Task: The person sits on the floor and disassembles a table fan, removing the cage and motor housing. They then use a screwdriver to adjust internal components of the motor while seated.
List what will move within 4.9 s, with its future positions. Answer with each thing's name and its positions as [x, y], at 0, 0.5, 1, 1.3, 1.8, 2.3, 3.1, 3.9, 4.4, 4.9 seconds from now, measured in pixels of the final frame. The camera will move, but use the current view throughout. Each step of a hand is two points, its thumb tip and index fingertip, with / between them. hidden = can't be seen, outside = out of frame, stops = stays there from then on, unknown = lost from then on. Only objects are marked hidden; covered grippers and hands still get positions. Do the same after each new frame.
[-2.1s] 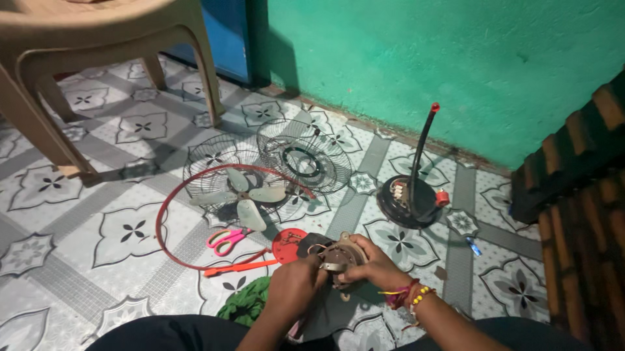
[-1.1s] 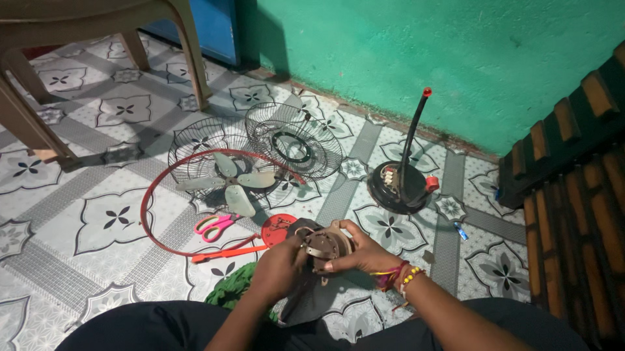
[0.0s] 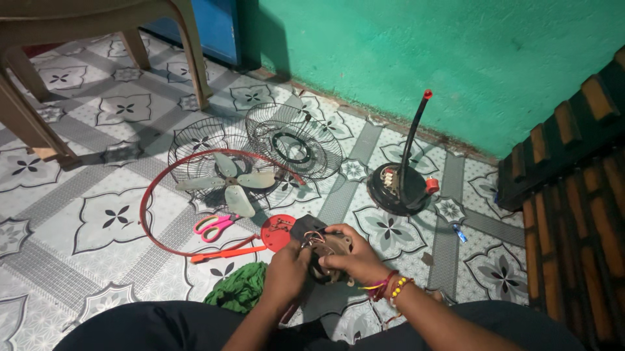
metal fan motor: [330, 253] [343, 266] [341, 275] [341, 276] [337, 255] [337, 262] [337, 248] [330, 250] stops
small silver wrench: [305, 246] [313, 265] [315, 271] [315, 273] [315, 248] [310, 256] [317, 242] [302, 245] [306, 245] hidden
left hand: [308, 248]/[303, 255] [309, 260]/[305, 253] [314, 267]/[308, 258] [311, 269]/[304, 255] [316, 251]/[316, 260] [304, 255]/[295, 256] [312, 244]/[318, 266] [311, 248]/[303, 253] [310, 251]/[309, 248] [307, 247]/[308, 254]
right hand: [325, 261]/[325, 233] [345, 252]/[332, 248] [341, 263]/[328, 259] [339, 263]/[328, 261] [339, 244]/[329, 234] [339, 252]/[325, 242] [338, 239]/[331, 227] [327, 254]/[327, 232] [325, 257]/[326, 235] [324, 259]/[325, 235]

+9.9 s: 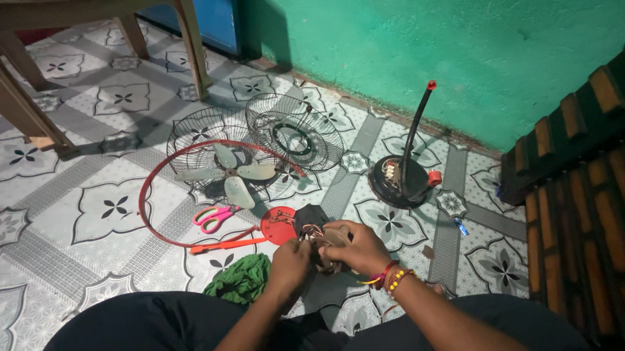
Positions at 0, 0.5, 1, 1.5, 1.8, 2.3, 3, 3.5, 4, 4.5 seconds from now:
left hand: [306, 241]/[311, 249] [305, 239]/[309, 253] [304, 240]/[305, 255] [306, 239]/[311, 254] [311, 244]/[310, 252] [312, 246]/[307, 253] [312, 243]/[304, 249] [309, 243]/[318, 260] [316, 248]/[313, 257] [299, 241]/[309, 256]

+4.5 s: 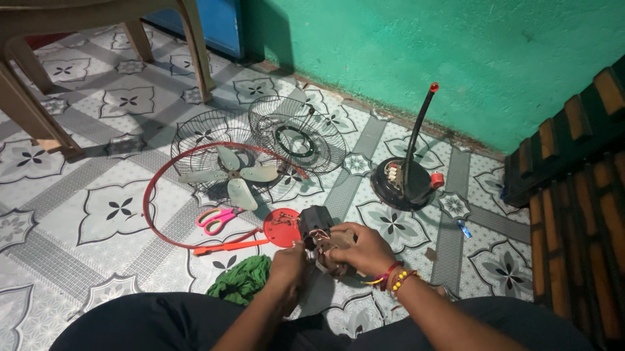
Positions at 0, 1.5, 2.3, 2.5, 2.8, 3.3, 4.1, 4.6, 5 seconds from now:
metal fan motor: [335, 251] [335, 243] [339, 247] [339, 250] [338, 247] [342, 238] [343, 242] [340, 247] [348, 236]
small silver wrench: [295, 247] [305, 241] [313, 261] [317, 266] [316, 264] [331, 253] [321, 261] [324, 262] [329, 249]
left hand: [300, 242]/[310, 257] [307, 240]/[322, 247] [316, 267]/[316, 258] [316, 274]/[319, 268] [319, 272]/[313, 275] [334, 255]/[341, 265] [308, 260]/[309, 262] [315, 260]/[316, 260] [325, 254]/[323, 263]
right hand: [330, 256]/[333, 233] [338, 238]/[332, 220] [336, 233]/[328, 234] [334, 237]/[326, 237] [333, 235]/[329, 234] [340, 228]/[339, 223] [344, 227]/[336, 226] [338, 235]/[331, 235] [352, 217]/[347, 219]

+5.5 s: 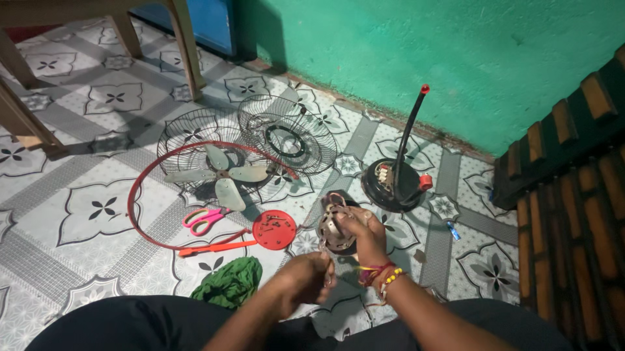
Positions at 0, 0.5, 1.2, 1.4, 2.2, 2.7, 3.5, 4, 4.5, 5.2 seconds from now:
metal fan motor: [340, 229] [332, 230] [335, 237] [329, 245] [346, 231] [343, 226] [329, 240] stops
small silver wrench: [323, 252] [316, 253] [310, 258] [299, 242] [327, 245] [335, 252] [311, 257] stops
left hand: [324, 256]/[326, 272] [326, 247]/[326, 262] [303, 268]/[304, 264] [309, 267]/[309, 264] [326, 246]/[327, 265] [331, 253]/[330, 268] [299, 259]/[307, 259] [309, 260]/[304, 260] stops
right hand: [341, 216]/[339, 209] [332, 222]/[330, 216] [335, 225]/[329, 221] [330, 233]/[321, 230] [347, 214]/[340, 214] [346, 215]/[346, 205] [330, 229]/[325, 221] [325, 232]/[332, 209] [327, 225]/[314, 228] [323, 235]/[325, 224]

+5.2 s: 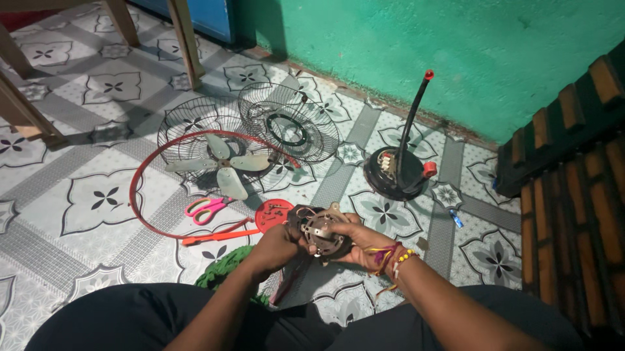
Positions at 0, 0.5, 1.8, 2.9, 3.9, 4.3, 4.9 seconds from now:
metal fan motor: [328, 235] [328, 237] [328, 226] [328, 219] [330, 218] [329, 217] [331, 222]
small silver wrench: [311, 250] [310, 252] [310, 237] [309, 228] [294, 218] stops
left hand: [314, 250]/[307, 255] [315, 254]/[307, 256] [319, 243]/[307, 238] [319, 233]/[310, 238] [320, 232]/[306, 240] [326, 238]/[310, 242] [313, 257]/[310, 240]
right hand: [325, 227]/[327, 216] [323, 226]/[328, 221] [329, 215]/[341, 213] [328, 215]/[345, 215] [329, 214]/[343, 213] [328, 213]/[329, 212] [329, 216]/[327, 212]

